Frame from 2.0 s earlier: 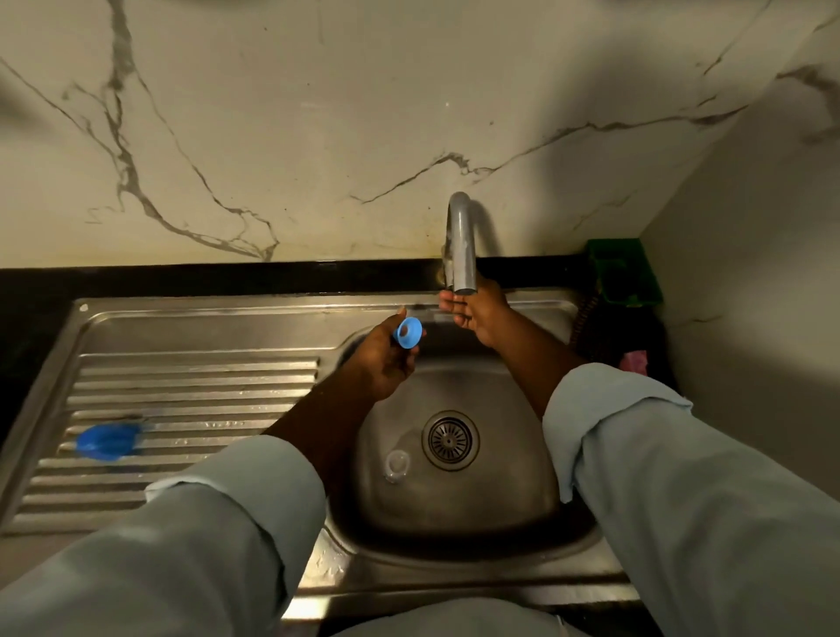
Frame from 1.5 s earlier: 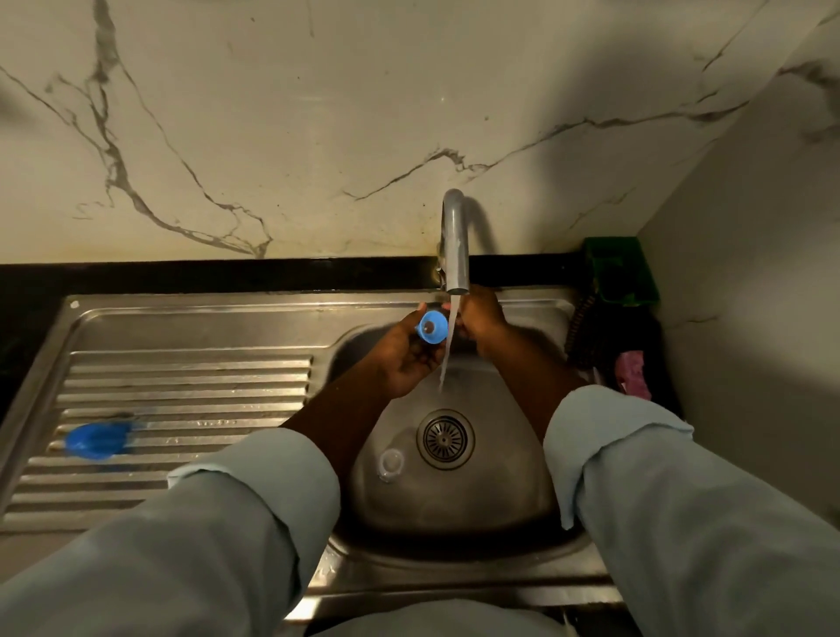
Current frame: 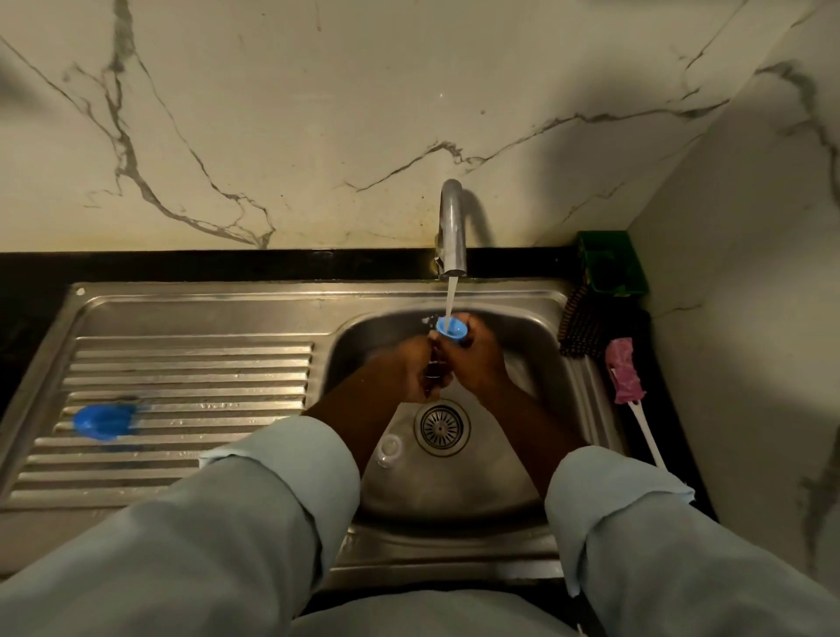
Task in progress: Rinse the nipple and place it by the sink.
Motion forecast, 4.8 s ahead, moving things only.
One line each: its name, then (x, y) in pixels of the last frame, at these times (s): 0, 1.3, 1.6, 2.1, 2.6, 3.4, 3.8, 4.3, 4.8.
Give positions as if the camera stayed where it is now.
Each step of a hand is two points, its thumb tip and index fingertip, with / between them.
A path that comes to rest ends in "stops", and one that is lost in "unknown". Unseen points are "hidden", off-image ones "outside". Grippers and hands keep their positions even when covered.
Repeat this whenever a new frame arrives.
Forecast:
bottle nipple with light blue ring: (451, 328) (432, 327) (445, 323) (438, 327) (443, 328) (450, 328) (443, 326) (473, 343) (453, 366)
left hand: (437, 340)/(452, 357) (427, 310)/(450, 327) (431, 316)/(453, 330) (442, 311)/(459, 338) (440, 320)/(450, 345) (429, 270)/(444, 283) (443, 290)/(448, 288) (426, 355)/(435, 350) (394, 367)/(391, 365)
right hand: (436, 333)/(443, 324) (431, 341)/(428, 327) (442, 340)/(445, 318) (431, 351)/(438, 326) (423, 337)/(437, 321) (429, 337)/(442, 321) (425, 336)/(437, 314) (479, 329)/(448, 346) (447, 349)/(440, 363)

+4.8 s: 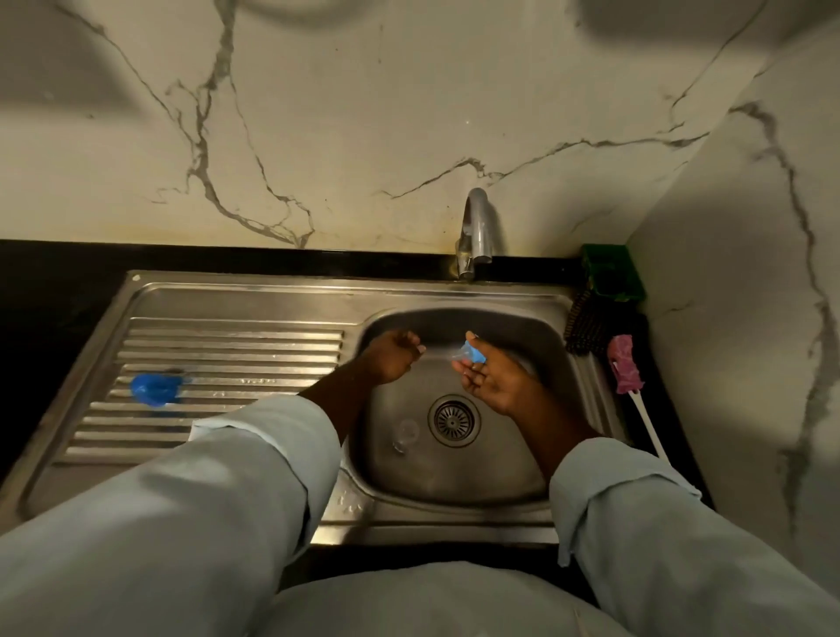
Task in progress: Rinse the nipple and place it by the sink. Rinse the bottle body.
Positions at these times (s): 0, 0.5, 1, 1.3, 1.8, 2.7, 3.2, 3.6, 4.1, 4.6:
bottle nipple with light blue ring: (472, 353) (381, 356) (239, 347) (206, 362) stops
clear baby bottle body: (404, 435) (404, 435) (404, 435) (404, 435) (404, 435) (404, 435) (404, 435) (424, 416) (454, 323) (446, 309)
left hand: (419, 354)/(417, 350) (328, 365)/(318, 360) (194, 336)/(188, 336) (147, 341)/(140, 340) (153, 342)/(145, 343) (352, 349)/(344, 323) (394, 391)/(398, 378) (405, 406)/(411, 387) (466, 344)/(456, 315) (458, 327)/(450, 299)
right hand: (469, 336)/(460, 351) (378, 342)/(375, 350) (226, 365)/(241, 341) (198, 380)/(204, 350) (199, 383)/(203, 346) (410, 389)/(426, 377) (399, 454)/(405, 408) (415, 424)/(424, 401) (482, 296)/(473, 309) (475, 269)/(459, 281)

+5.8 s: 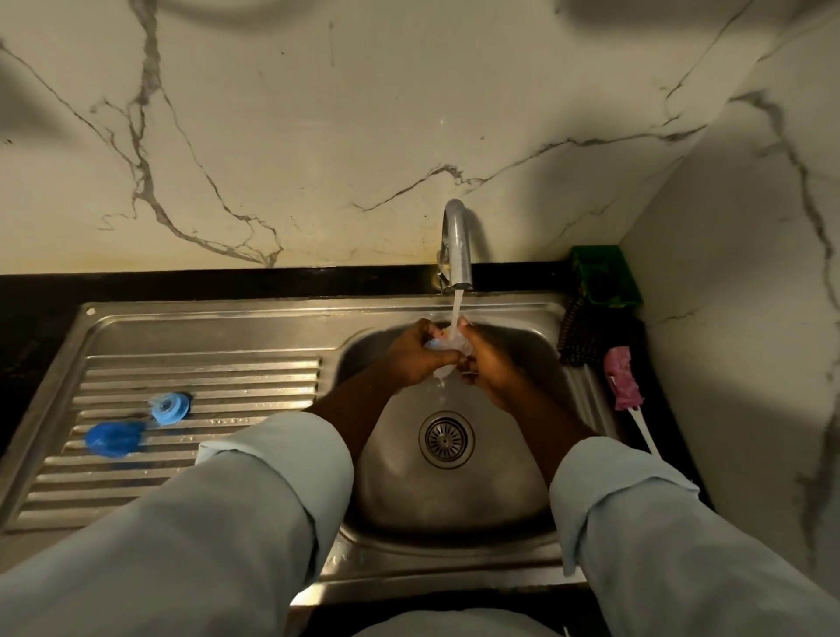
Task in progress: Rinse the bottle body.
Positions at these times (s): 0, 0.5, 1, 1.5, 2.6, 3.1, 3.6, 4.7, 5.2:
clear baby bottle body: (449, 351) (457, 349) (430, 343) (444, 348) (454, 357) (444, 356) (447, 346) (444, 341) (461, 364)
left hand: (461, 354)/(446, 338) (450, 333)/(432, 307) (416, 336)/(438, 366) (406, 371)/(413, 380) (422, 354)/(426, 378) (419, 355)/(428, 380) (426, 304)/(439, 320) (427, 240)/(451, 260) (423, 282)/(428, 297)
right hand: (460, 319)/(449, 340) (461, 328)/(438, 344) (412, 354)/(428, 329) (429, 372)/(435, 337) (459, 342)/(434, 369) (430, 372)/(440, 346) (435, 361)/(442, 335) (429, 356)/(445, 327) (444, 371)/(462, 350)

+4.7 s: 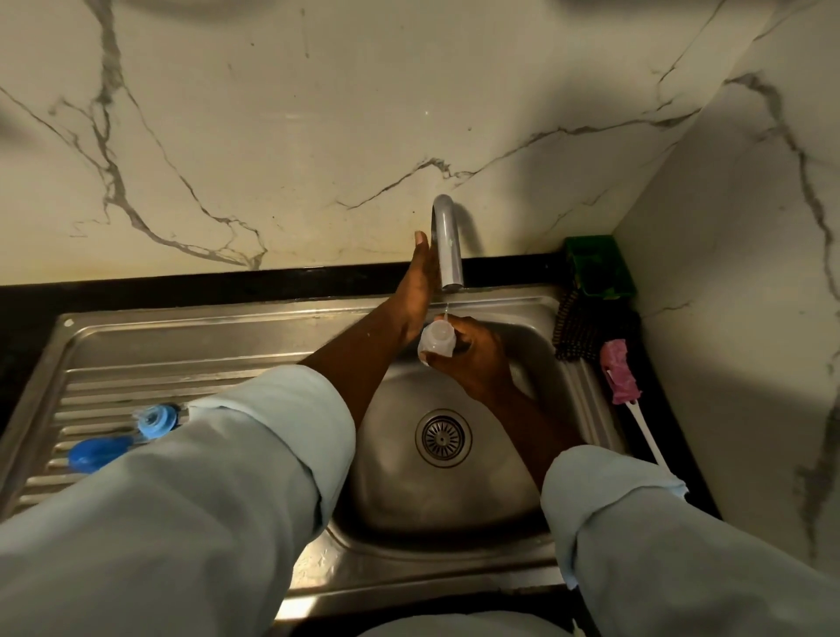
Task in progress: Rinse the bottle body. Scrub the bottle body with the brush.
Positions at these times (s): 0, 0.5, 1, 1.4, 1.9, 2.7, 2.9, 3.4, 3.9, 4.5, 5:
clear baby bottle body: (437, 340) (456, 363) (445, 367) (436, 351) (425, 359) (486, 358) (502, 358) (459, 337) (417, 343) stops
pink sponge brush with white handle: (629, 401) (629, 401) (629, 401) (629, 401) (629, 401) (629, 401) (614, 356) (513, 341) (468, 367) (444, 360) (443, 357)
left hand: (416, 238)/(442, 256) (413, 281)/(419, 296) (428, 352)/(440, 369) (422, 324)/(432, 335) (440, 367)/(421, 340) (503, 378)/(488, 327) (508, 360)/(491, 346) (454, 317)/(455, 331) (419, 315)/(418, 331) (418, 328)/(393, 328) (416, 322)/(414, 336)
right hand: (422, 357)/(438, 326) (438, 371)/(456, 348) (441, 367)/(446, 361) (423, 377)/(419, 377) (467, 374)/(461, 374) (552, 381)/(559, 369) (594, 380)/(630, 360) (521, 362)/(525, 329) (453, 366)/(447, 339) (434, 367)/(443, 363) (445, 346)/(441, 344)

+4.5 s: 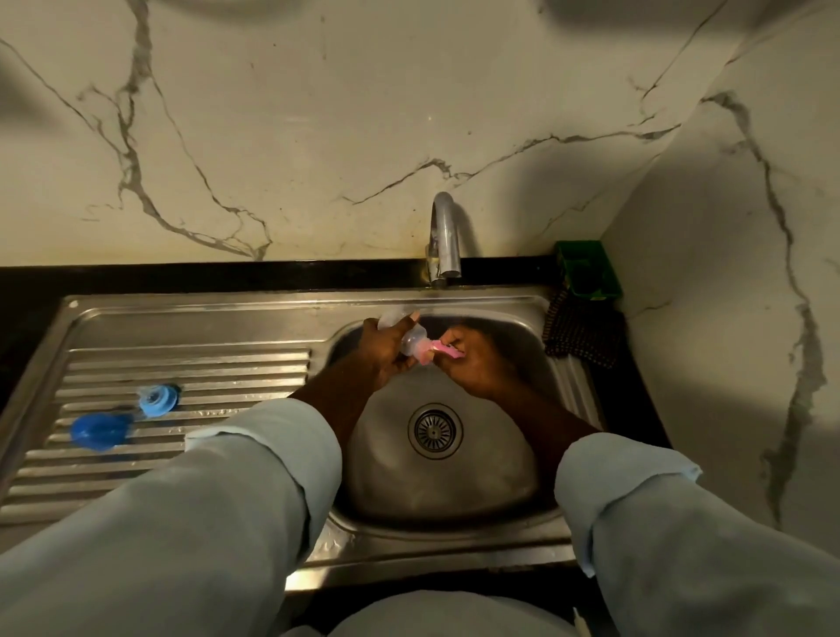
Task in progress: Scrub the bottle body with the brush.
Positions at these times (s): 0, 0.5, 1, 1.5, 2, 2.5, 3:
left hand: (416, 319)/(391, 319) (414, 313)/(411, 328) (422, 327)/(412, 335) (403, 310)/(403, 326) (409, 322)/(410, 333) (422, 323)/(403, 327) (403, 322)/(413, 335)
right hand: (430, 356)/(438, 352) (441, 335)/(437, 335) (435, 353)/(447, 355) (439, 360)/(435, 331) (436, 356)/(435, 346) (431, 357)/(439, 351) (453, 373)/(458, 367)

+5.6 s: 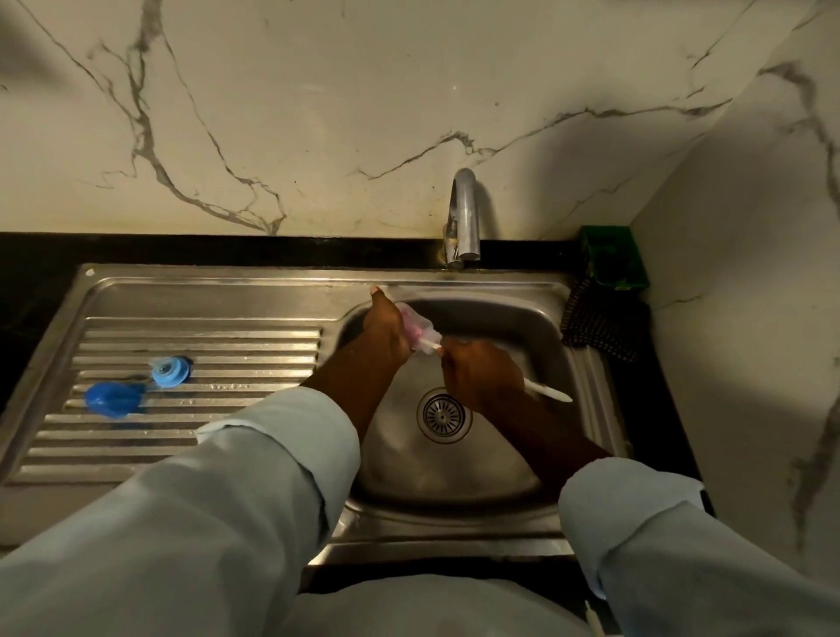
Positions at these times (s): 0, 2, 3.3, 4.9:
clear baby bottle body: (415, 326) (418, 319) (400, 346) (398, 327)
pink sponge brush with white handle: (437, 345) (438, 341) (424, 361) (424, 352)
left hand: (382, 288)/(404, 322) (388, 289)/(414, 315) (410, 364)/(398, 365) (401, 287)/(420, 313)
right hand: (444, 355)/(446, 352) (443, 350)/(446, 341) (432, 373)/(439, 366) (434, 356)/(436, 374)

